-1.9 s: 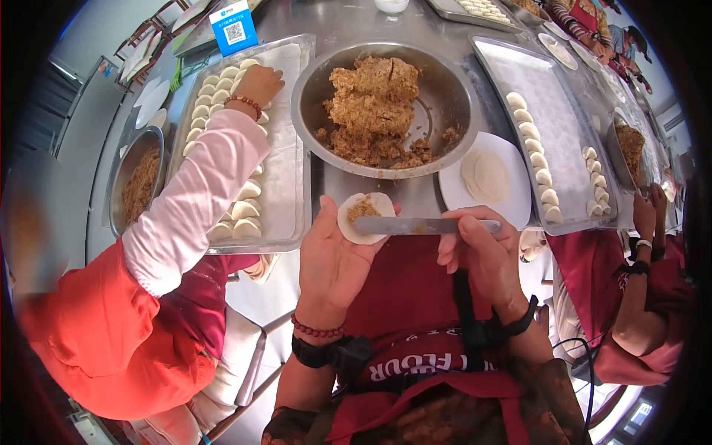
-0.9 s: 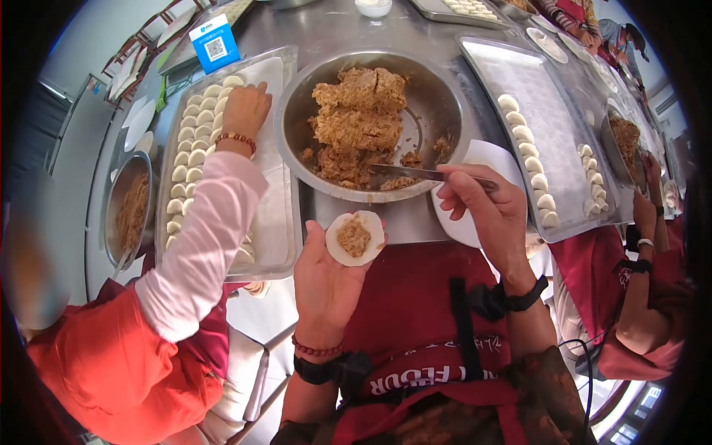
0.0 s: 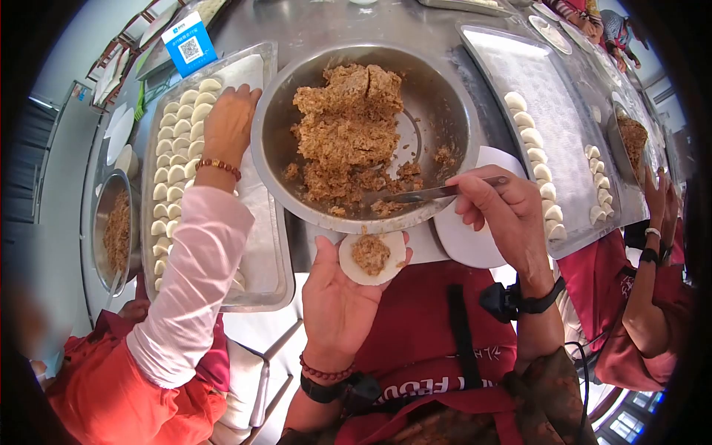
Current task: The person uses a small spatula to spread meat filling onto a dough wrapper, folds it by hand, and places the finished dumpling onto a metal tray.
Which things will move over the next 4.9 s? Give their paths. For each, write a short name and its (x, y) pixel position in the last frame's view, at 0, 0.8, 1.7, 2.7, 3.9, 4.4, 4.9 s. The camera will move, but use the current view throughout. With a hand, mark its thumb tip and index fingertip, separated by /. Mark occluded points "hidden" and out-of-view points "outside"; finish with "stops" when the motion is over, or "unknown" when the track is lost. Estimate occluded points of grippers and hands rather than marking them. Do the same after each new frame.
small metal spatula: (434, 192) (413, 278) (421, 306) (417, 286) (402, 192) (399, 131) (395, 162)
dumpling wrapper with meat filling: (372, 256) (363, 259) (355, 274) (351, 275) (363, 287) stops
left hand: (315, 237)/(366, 216) (306, 245)/(363, 220) (297, 263)/(353, 246) (293, 266)/(342, 244) (311, 275)/(361, 260) stops
right hand: (467, 179)/(452, 188) (436, 318)/(437, 297) (435, 341)/(441, 322) (435, 315)/(437, 296) (398, 188)/(395, 184) (405, 123)/(413, 135) (401, 156)/(410, 167)

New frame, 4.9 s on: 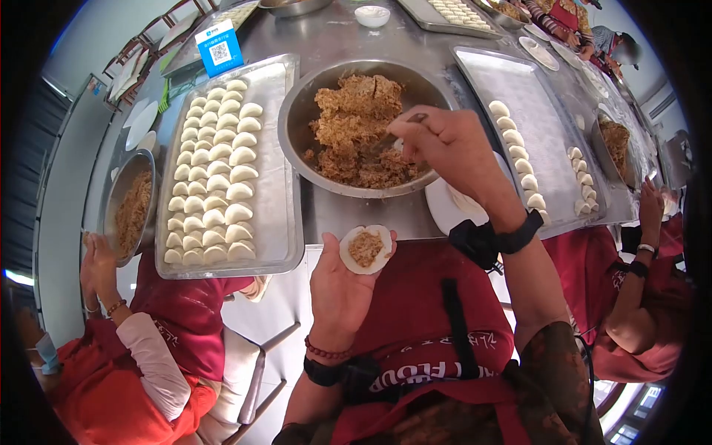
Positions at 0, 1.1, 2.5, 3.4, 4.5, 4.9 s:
small metal spatula: (394, 135) (385, 120) (365, 130) (376, 130) (400, 103) (373, 99)
right hand: (398, 128)/(405, 142) (396, 113)/(397, 122) (359, 126)/(376, 143) (374, 126)/(390, 144) (403, 96)/(399, 101) (370, 105)/(382, 112)

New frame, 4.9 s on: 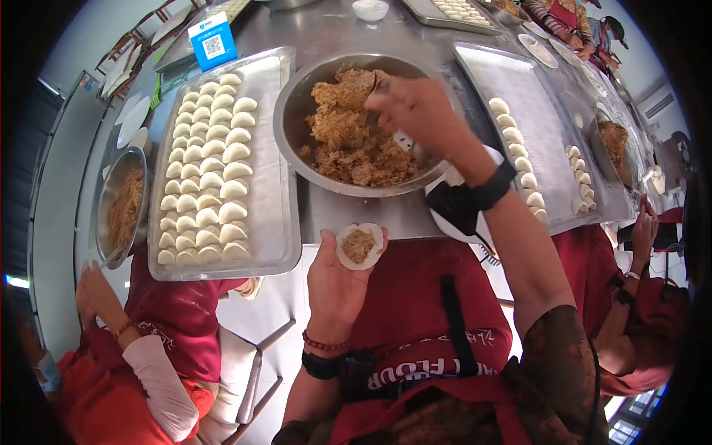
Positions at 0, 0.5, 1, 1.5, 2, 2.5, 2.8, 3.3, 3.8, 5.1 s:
small metal spatula: (374, 95) (374, 76) (354, 113) (393, 130) (397, 147) (393, 182) stops
dumpling wrapper with meat filling: (359, 246) (356, 249) (358, 249) (357, 250) (362, 254) (370, 255) (388, 262) (412, 269) (421, 272) (432, 278)
left hand: (321, 233)/(357, 226) (318, 235)/(353, 228) (319, 235)/(352, 226) (317, 236)/(355, 228) (320, 239)/(359, 230) (325, 242)/(365, 224) (342, 242)/(390, 234) (368, 245)/(417, 243) (381, 246)/(433, 244) (448, 282)/(445, 255)
right hand: (371, 100)/(383, 108) (376, 70)/(381, 78) (350, 114)/(359, 114) (405, 131)/(400, 135) (405, 145)/(407, 145) (407, 203)/(410, 176) (426, 273)/(427, 248) (433, 282)/(436, 270) (440, 282)/(445, 276) (440, 269)/(436, 259)

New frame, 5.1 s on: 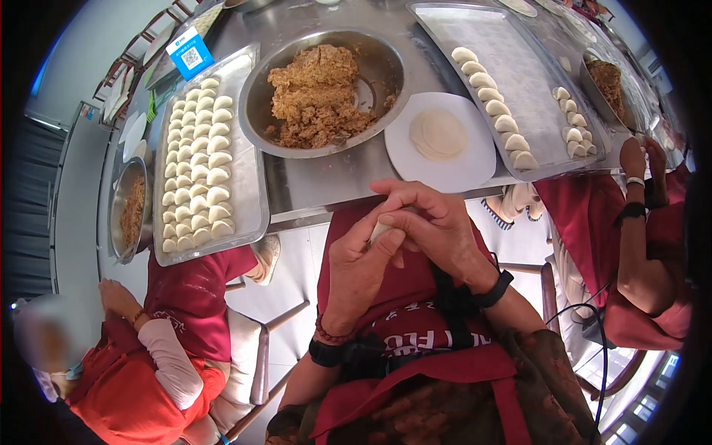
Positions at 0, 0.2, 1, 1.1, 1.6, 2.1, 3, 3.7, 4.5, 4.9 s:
left hand: (400, 231)/(399, 204) (386, 225)/(384, 200) (382, 228)/(379, 195) (383, 226)/(381, 195) (382, 225)/(381, 196) (388, 227)/(371, 187) (391, 227)/(402, 207) (347, 209)/(401, 208) (345, 203)/(403, 210) (350, 209)/(392, 207)
right hand: (390, 217)/(385, 207) (398, 212)/(389, 186) (403, 207)/(395, 207) (401, 206)/(395, 202) (401, 218)/(398, 208) (398, 215)/(383, 199) (402, 223)/(399, 209) (403, 225)/(400, 221) (390, 232)/(388, 227) (388, 230)/(388, 222)

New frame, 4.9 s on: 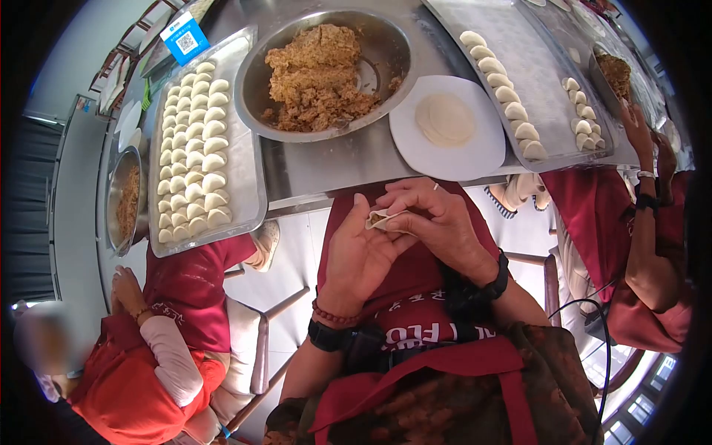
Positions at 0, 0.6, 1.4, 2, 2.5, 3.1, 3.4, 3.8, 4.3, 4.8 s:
dumpling wrapper with meat filling: (386, 219) (393, 231) (396, 228) (399, 230) (399, 227) (401, 229) (408, 231) (407, 236) (411, 231) hidden
left hand: (352, 196)/(397, 195) (355, 194)/(408, 201) (371, 202)/(399, 202) (358, 195)/(405, 199) (355, 196)/(405, 202) (372, 201)/(407, 206) (385, 201)/(415, 208) (356, 193)/(412, 200) (357, 186)/(410, 189) (353, 171)/(403, 182)
right hand: (393, 219)/(394, 211) (394, 231)/(383, 214) (395, 225)/(397, 216) (397, 224)/(389, 215) (397, 222)/(387, 214) (399, 219)/(396, 214) (398, 221)/(402, 206) (400, 222)/(391, 218) (397, 223)/(388, 210) (417, 210)/(405, 201)

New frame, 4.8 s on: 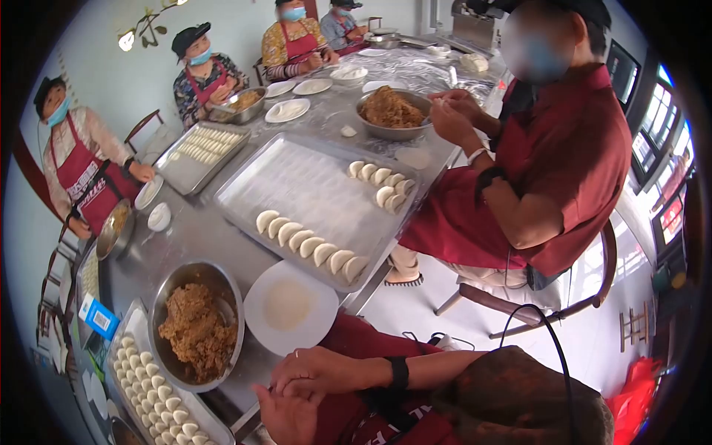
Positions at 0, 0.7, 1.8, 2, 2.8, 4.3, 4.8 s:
left hand: (250, 386)/(279, 374) (259, 382)/(301, 366) (263, 377)/(291, 359) (265, 377)/(295, 353) (281, 376)/(301, 361) (284, 384)/(298, 358) (282, 386)/(295, 359)
right hand: (291, 389)/(283, 388) (305, 379)/(298, 377) (307, 373)/(301, 375) (306, 373)/(303, 374) (306, 373)/(293, 372) (308, 391)/(284, 367) (310, 391)/(286, 372)

